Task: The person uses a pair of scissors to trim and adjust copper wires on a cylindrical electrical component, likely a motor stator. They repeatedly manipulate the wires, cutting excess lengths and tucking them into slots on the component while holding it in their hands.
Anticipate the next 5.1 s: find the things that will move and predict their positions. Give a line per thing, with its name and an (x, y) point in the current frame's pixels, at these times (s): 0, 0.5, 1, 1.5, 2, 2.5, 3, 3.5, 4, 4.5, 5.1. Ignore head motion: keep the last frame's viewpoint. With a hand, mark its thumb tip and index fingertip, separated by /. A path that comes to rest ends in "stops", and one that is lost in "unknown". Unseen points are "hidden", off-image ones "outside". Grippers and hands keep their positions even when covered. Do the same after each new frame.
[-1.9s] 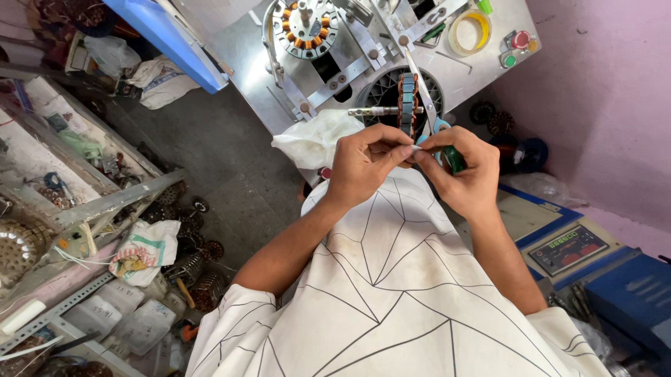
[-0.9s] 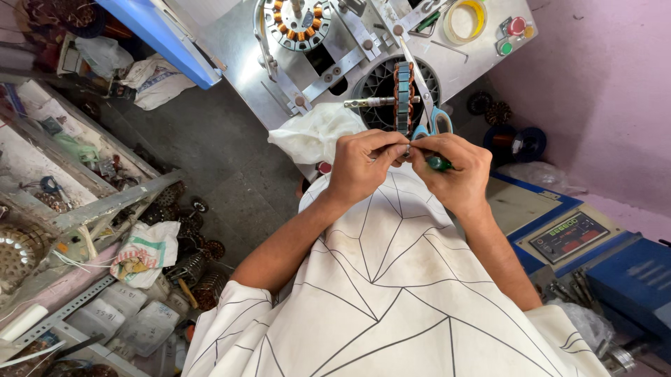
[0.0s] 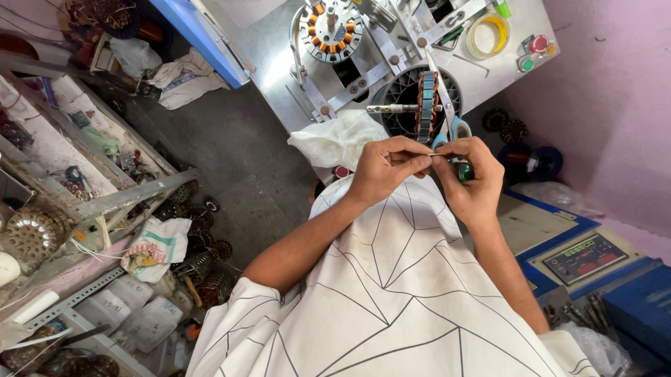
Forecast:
green-handled screwdriver: (464, 172) (457, 177) (455, 172) (476, 150) (481, 151) (478, 144) (469, 135) (458, 136) (466, 105) (476, 99) (471, 95)
small white insulation paper piece: (432, 155) (428, 155) (424, 154) (437, 136) (444, 137) (446, 126) (446, 111) (442, 110) hidden hidden hidden
left hand: (427, 159)/(431, 153) (422, 159)/(423, 151) (419, 155)/(420, 150) (398, 109)/(395, 95) (352, 59)/(308, 19) (375, 76)/(361, 51) (420, 111)/(440, 69) (427, 107)/(449, 85) (428, 109)/(447, 90) (425, 125)/(444, 93) (422, 126)/(444, 83)
right hand: (435, 156)/(443, 148) (430, 161)/(435, 153) (429, 156)/(433, 149) (443, 145)/(449, 125) (445, 147)/(451, 132) (448, 133)/(455, 122) (446, 118)/(456, 107) (442, 117)/(449, 108) (444, 119)/(448, 106) (443, 115)/(447, 105) (435, 117)/(449, 88)

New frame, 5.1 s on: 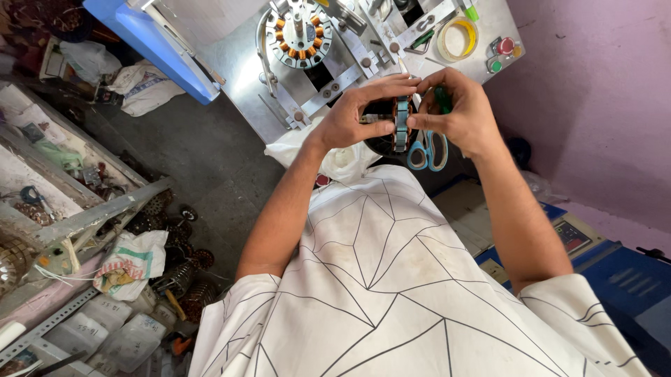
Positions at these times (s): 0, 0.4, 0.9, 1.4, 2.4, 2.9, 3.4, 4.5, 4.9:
blue-handled scissors: (426, 136) (426, 136) (426, 136) (426, 136) (426, 136) (426, 136) (424, 112) (442, 159) (438, 162)
green-handled screwdriver: (441, 99) (481, 116) (482, 134) (463, 151) (465, 85) (483, 124) (435, 144) (458, 181) (452, 185)
copper-wound stator with shaft: (402, 121) (395, 117) (397, 123) (403, 120) (400, 117) (387, 109) stops
left hand: (396, 134)/(414, 91) (406, 156)/(406, 76) (410, 153)/(407, 84) (397, 127)/(419, 90) (399, 120)/(394, 54) (374, 117)/(367, 87) (328, 160)/(329, 152) (338, 148)/(335, 146) (335, 146)/(339, 139)
right hand: (409, 123)/(420, 93) (485, 108)/(500, 102) (451, 127)/(509, 124) (435, 140)/(479, 153) (438, 97)/(482, 70) (453, 117)/(502, 111) (422, 148)/(434, 134) (437, 182)/(440, 182) (433, 184)/(436, 185)

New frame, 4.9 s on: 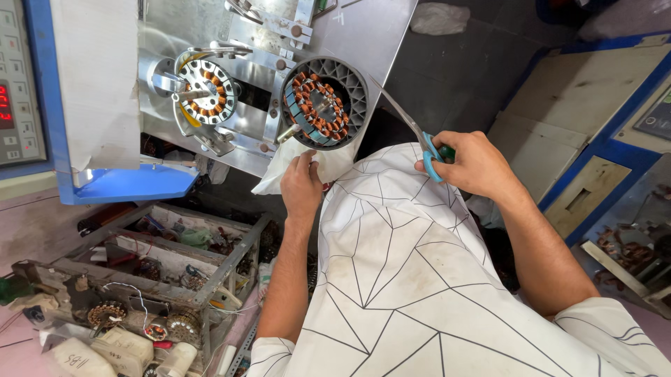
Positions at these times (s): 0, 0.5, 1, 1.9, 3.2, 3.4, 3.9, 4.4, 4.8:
blue-handled scissors: (419, 134) (433, 143) (351, 196) (331, 188) (340, 113) stops
green-handled screwdriver: (447, 153) (461, 172) (383, 217) (365, 218) (428, 161) (355, 188) (353, 213) (361, 198) (363, 195)
small white insulation paper piece: hidden (300, 176) (256, 180) (231, 176) (314, 184) (325, 189) (331, 196) stops
left hand: (315, 164)/(314, 156) (303, 177)/(296, 168) (249, 181)/(247, 166) (231, 181)/(226, 168) (306, 186)/(307, 180) (319, 188)/(320, 183) (327, 192)/(332, 186) (326, 193)/(327, 186) (325, 194)/(324, 188)
right hand: (419, 166)/(429, 160) (427, 191)/(434, 173) (361, 238)/(363, 217) (341, 232)/(345, 217) (354, 160)/(352, 141) (330, 194)/(326, 183) (335, 198)/(327, 201) (337, 194)/(336, 188) (340, 191)/(340, 184)

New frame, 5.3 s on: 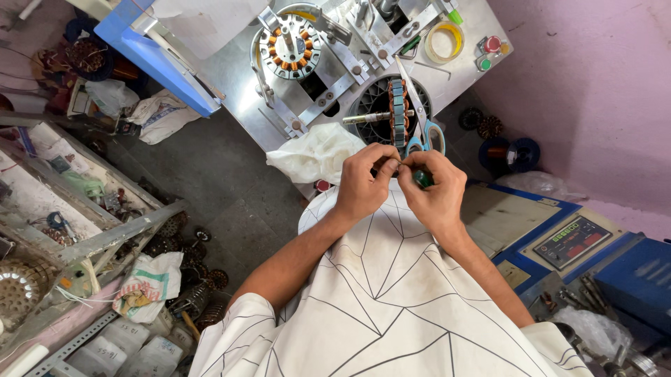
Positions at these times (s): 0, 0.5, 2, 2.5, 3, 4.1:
green-handled screwdriver: (421, 178) (437, 173) (439, 156) (439, 144) (427, 143) (442, 102)
copper-wound stator with shaft: (398, 113) (398, 113) (398, 113) (404, 122) (403, 126) (401, 127)
small white insulation paper piece: (399, 165) (407, 163) (410, 151) (417, 121) (413, 119) hidden
left hand: (395, 160)/(396, 158) (405, 167)/(407, 160) (406, 157)/(410, 146) (396, 128)/(417, 99) (400, 120)/(416, 102) (397, 134)/(410, 105)
right hand: (402, 166)/(409, 161) (411, 163)/(410, 156) (412, 157)/(417, 145) (418, 127)/(425, 117) (414, 128)/(415, 118) (412, 123)/(418, 114)

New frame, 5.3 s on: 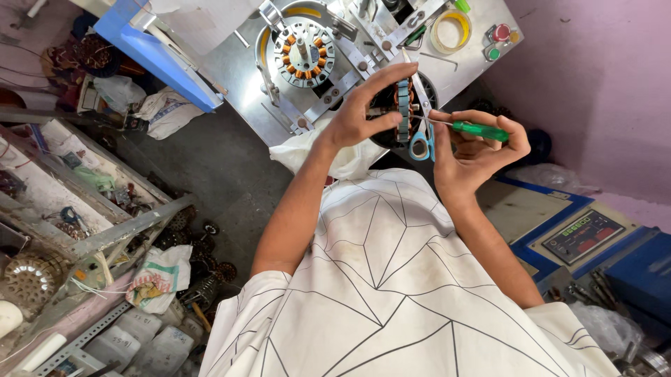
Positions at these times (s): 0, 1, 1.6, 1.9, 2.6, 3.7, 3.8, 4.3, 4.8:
blue-handled scissors: (425, 117) (425, 117) (425, 117) (425, 117) (425, 117) (434, 121) (434, 120) (430, 132) (434, 126)
green-handled screwdriver: (472, 129) (465, 112) (481, 109) (477, 97) (479, 97) (449, 151) (451, 149) (451, 154) (442, 157)
left hand: (400, 124)/(413, 73) (396, 108)/(409, 85) (398, 111)/(414, 84) (400, 111)/(420, 85) (402, 107)/(406, 81) (341, 175)/(343, 172) (341, 177)/(342, 172) (343, 158)/(343, 152) (322, 89)/(323, 78)
right hand: (439, 121)/(492, 120) (437, 113)/(477, 101) (448, 104)/(496, 97) (446, 98)/(493, 85) (448, 102)/(492, 79) (426, 157)/(448, 140) (428, 154)/(448, 139) (427, 161)/(443, 150) (429, 175)/(419, 150)

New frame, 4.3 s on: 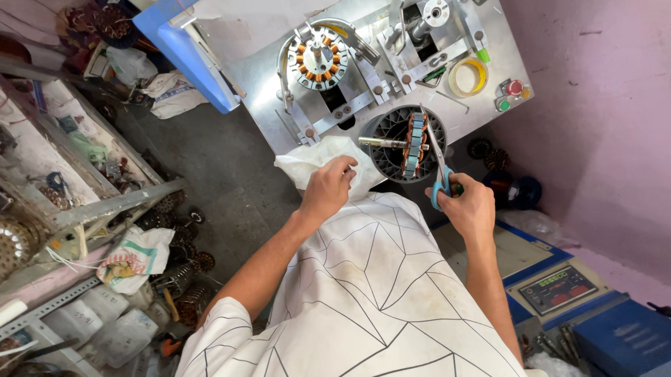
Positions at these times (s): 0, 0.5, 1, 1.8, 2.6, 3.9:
blue-handled scissors: (440, 163) (449, 162) (405, 161) (390, 176) (398, 181) (420, 140)
green-handled screwdriver: (456, 188) (451, 192) (425, 196) (411, 212) (418, 216) (416, 193)
small white insulation paper piece: hidden (353, 103) (367, 87) (370, 99) (377, 110) (398, 172)
left hand: (352, 172)/(353, 167) (349, 105)/(352, 95) (362, 86)/(364, 77) (368, 107)/(367, 95) (373, 116)/(372, 101) (393, 171)/(395, 167)
right hand: (431, 191)/(448, 182) (437, 208)/(429, 181) (395, 204)/(396, 187) (381, 215)/(384, 202) (388, 218)/(393, 205) (400, 177)/(402, 171)

